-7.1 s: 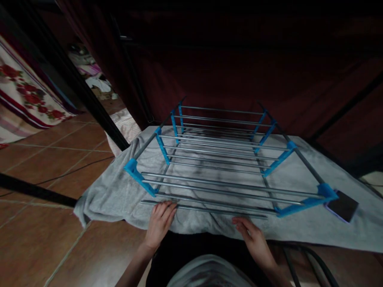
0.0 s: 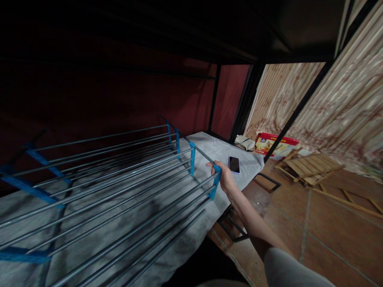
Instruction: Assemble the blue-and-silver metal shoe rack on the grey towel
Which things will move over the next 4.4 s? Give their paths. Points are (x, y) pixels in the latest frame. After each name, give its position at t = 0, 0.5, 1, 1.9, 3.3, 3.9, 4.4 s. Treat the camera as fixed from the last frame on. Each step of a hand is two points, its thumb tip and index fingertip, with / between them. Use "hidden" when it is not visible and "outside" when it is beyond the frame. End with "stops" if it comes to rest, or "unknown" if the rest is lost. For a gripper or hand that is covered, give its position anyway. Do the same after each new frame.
blue-and-silver metal shoe rack: (123, 190) (121, 194) (116, 206) (120, 203) (123, 201) (122, 199) (124, 197)
right hand: (215, 161)/(213, 172) (216, 160)/(210, 170) (216, 166)/(213, 170) (209, 166)/(212, 170) (214, 202)/(213, 200) (211, 203)/(209, 197) (212, 203)/(208, 198)

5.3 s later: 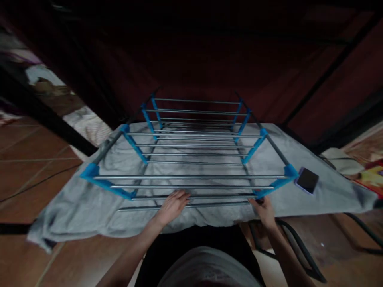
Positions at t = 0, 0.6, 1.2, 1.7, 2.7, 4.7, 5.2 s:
blue-and-silver metal shoe rack: (194, 153) (198, 155) (201, 156) (200, 156) (200, 155) (187, 152) (185, 151)
left hand: (187, 201)/(190, 196) (181, 202)/(187, 198) (124, 207)/(123, 202) (134, 201)/(133, 194) (134, 203)/(134, 200) unknown

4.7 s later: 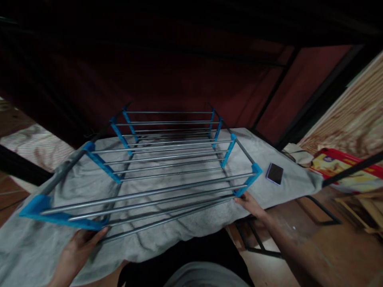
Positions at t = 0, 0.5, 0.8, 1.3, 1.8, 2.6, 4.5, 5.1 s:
blue-and-silver metal shoe rack: (168, 163) (167, 163) (169, 160) (169, 154) (171, 152) (169, 157) (175, 163) (167, 164)
right hand: (236, 198)/(234, 194) (240, 195)/(238, 195) (231, 175)/(231, 172) (224, 172)/(223, 167) (224, 172)/(223, 168) (224, 172)/(222, 168) (242, 181)/(241, 179) (217, 228)/(208, 219)

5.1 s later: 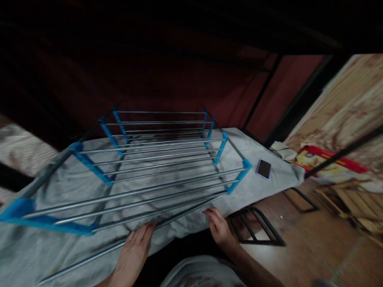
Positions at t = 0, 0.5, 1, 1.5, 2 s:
left hand: (142, 240)/(156, 226) (150, 233)/(159, 220) (158, 227)/(164, 214) (157, 225)/(165, 214) (159, 222)/(165, 211)
right hand: (213, 222)/(204, 214) (201, 217)/(194, 209) (206, 213)/(199, 202) (203, 205)/(196, 198) (202, 205)/(196, 197)

